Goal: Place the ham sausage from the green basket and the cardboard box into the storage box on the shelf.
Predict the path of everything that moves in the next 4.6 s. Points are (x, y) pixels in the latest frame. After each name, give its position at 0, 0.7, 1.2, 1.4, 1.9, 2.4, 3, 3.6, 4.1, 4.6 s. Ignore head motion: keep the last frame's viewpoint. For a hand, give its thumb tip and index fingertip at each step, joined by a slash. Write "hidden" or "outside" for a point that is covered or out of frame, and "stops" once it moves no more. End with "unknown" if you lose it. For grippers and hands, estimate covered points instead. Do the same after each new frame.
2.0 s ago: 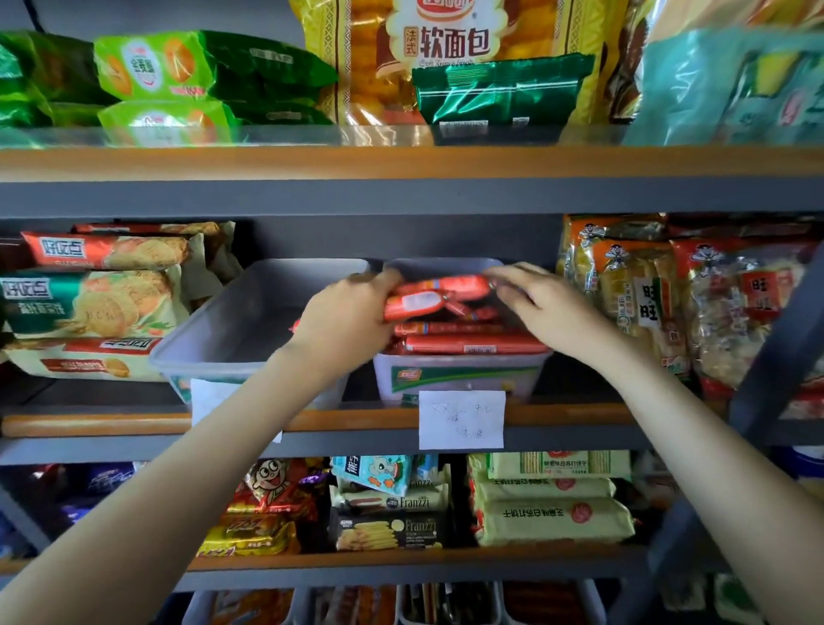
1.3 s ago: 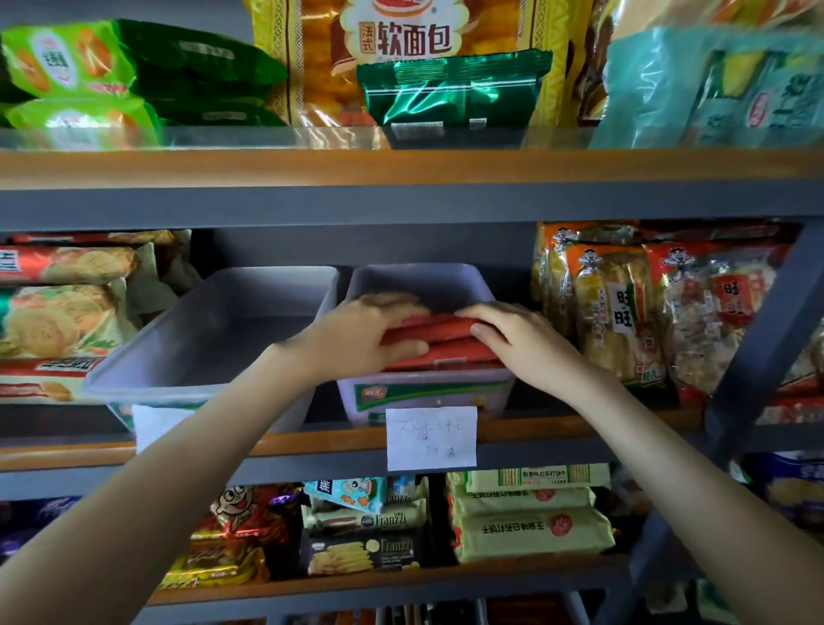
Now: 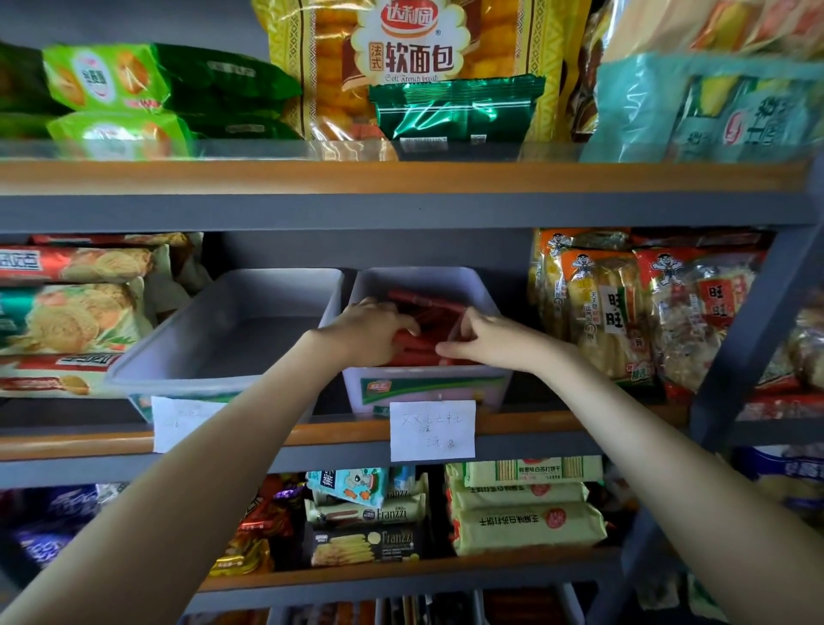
left hand: (405, 341)/(422, 327) (316, 382)/(324, 355) outside outside outside outside outside outside outside outside
right hand: (435, 348)/(456, 332) (353, 376)/(324, 347) outside outside outside outside outside outside outside outside

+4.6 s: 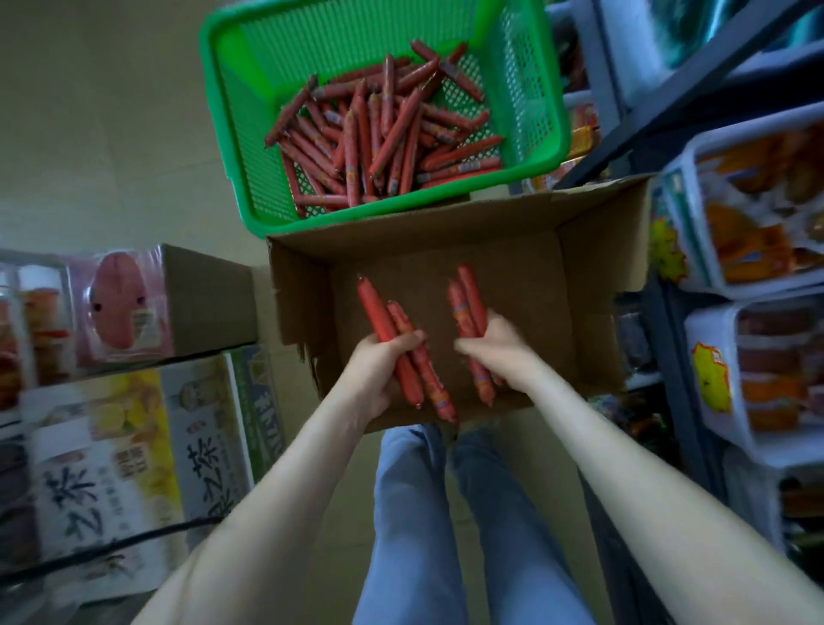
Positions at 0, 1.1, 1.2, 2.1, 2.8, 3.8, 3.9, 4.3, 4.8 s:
bunch of red ham sausages: hidden hidden hidden hidden hidden (354, 149) (356, 148) (373, 146) outside
bunch of red ham sausages: hidden hidden hidden hidden hidden (402, 152) (403, 151) (417, 142) outside

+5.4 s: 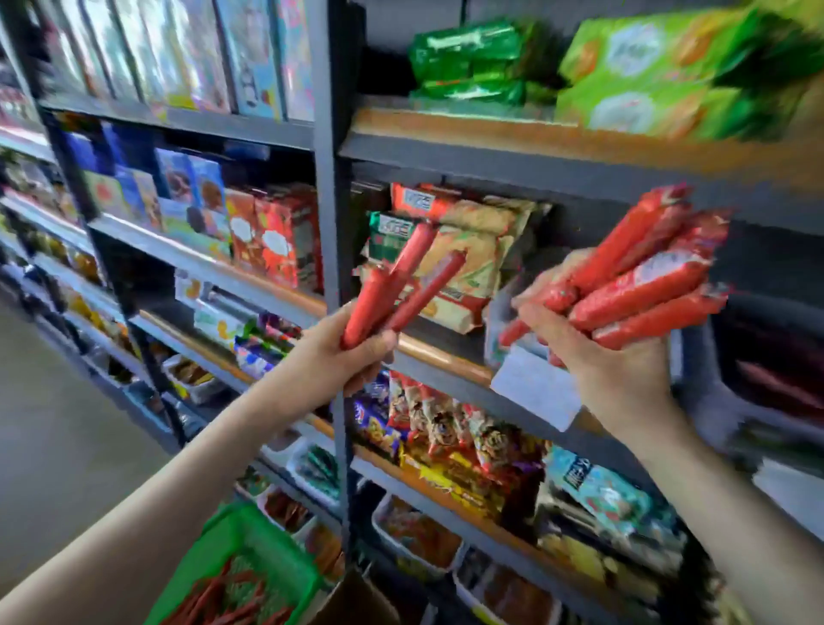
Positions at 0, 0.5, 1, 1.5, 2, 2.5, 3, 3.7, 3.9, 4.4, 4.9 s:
bunch of red ham sausages: (397, 290) (500, 282) (447, 269) (530, 293) (573, 320) (573, 320) hidden hidden hidden hidden hidden
bunch of red ham sausages: (631, 277) (581, 298) (569, 343) (574, 345) (574, 345) (574, 345) hidden hidden hidden hidden hidden
bunch of red ham sausages: hidden hidden hidden hidden hidden hidden outside outside outside (151, 581) (261, 443)
bunch of red ham sausages: hidden hidden hidden hidden hidden hidden (198, 616) outside outside (225, 539) (292, 401)
left hand: (399, 338)/(383, 341) (502, 305)/(505, 290) (449, 292)/(446, 265) (518, 286)/(515, 269) (583, 337)/(576, 307) (391, 371)/(384, 339) outside outside outside (169, 580)/(157, 592) (270, 392)/(282, 407)
right hand: (514, 316)/(541, 351) (581, 335)/(588, 311) (573, 360)/(575, 353) (610, 302)/(591, 239) (648, 340)/(618, 305) (399, 367)/(381, 324) (238, 601)/(225, 561) outside outside/(233, 624) (211, 561)/(214, 547) (259, 421)/(274, 414)

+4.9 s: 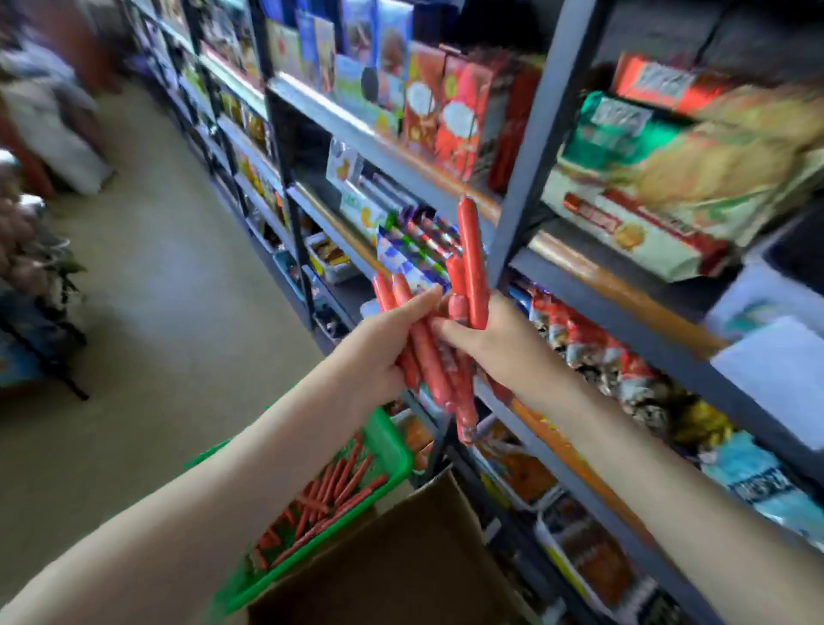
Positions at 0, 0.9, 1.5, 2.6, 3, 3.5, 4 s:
bunch of red ham sausages: (415, 341) (747, 268) (724, 247) outside outside hidden hidden
bunch of red ham sausages: (466, 309) outside outside outside outside hidden hidden
bunch of red ham sausages: hidden hidden hidden hidden hidden (270, 492) (282, 506)
left hand: (441, 292)/(454, 312) outside outside outside (444, 310)/(450, 291) (276, 543)/(264, 498) (290, 525)/(295, 477)
right hand: (426, 320)/(443, 318) outside outside outside (510, 322)/(487, 281) (346, 487)/(324, 442) (344, 504)/(299, 478)

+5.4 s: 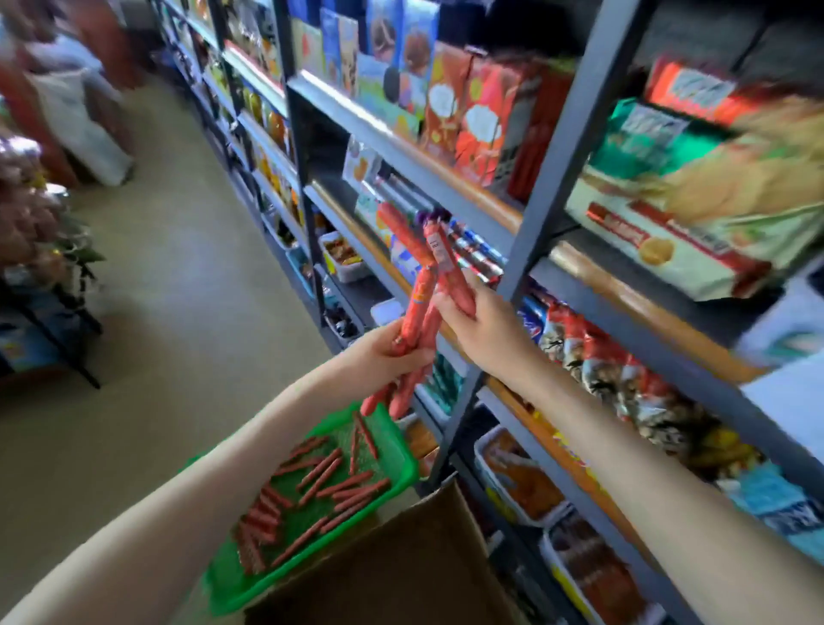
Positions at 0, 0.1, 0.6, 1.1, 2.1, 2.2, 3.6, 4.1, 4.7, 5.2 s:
bunch of red ham sausages: (409, 329) (456, 293) (808, 231) outside outside outside hidden hidden hidden hidden
bunch of red ham sausages: (440, 264) (525, 244) outside outside outside outside hidden hidden hidden hidden
bunch of red ham sausages: hidden hidden hidden hidden hidden hidden (260, 512) (269, 512) (295, 415) (548, 292)
bunch of red ham sausages: hidden hidden hidden hidden hidden hidden (347, 494) (351, 478) (360, 392) outside
left hand: (424, 359)/(422, 357) (477, 322)/(459, 316) outside/(823, 211) outside outside outside (268, 519)/(292, 490) (274, 502)/(280, 497) (314, 414)/(300, 423) (562, 255)/(564, 253)
right hand: (437, 295)/(439, 297) (522, 275)/(520, 266) outside outside outside outside (357, 500)/(324, 471) (365, 478)/(343, 477) (352, 403)/(354, 387) (722, 262)/(732, 279)

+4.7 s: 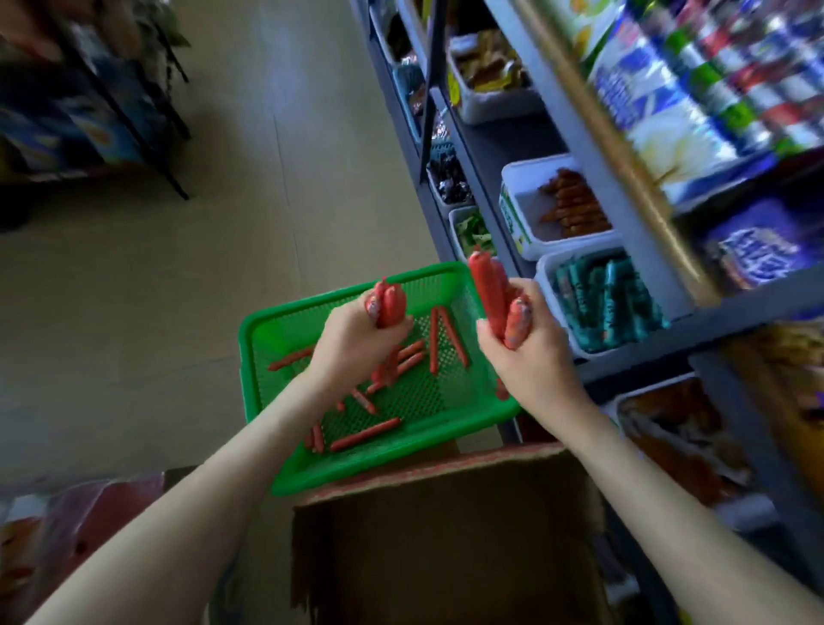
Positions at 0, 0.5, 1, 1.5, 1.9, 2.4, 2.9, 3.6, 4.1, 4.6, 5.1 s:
bunch of red ham sausages: hidden hidden hidden hidden hidden hidden hidden (385, 363) (385, 363) (380, 378) (382, 360)

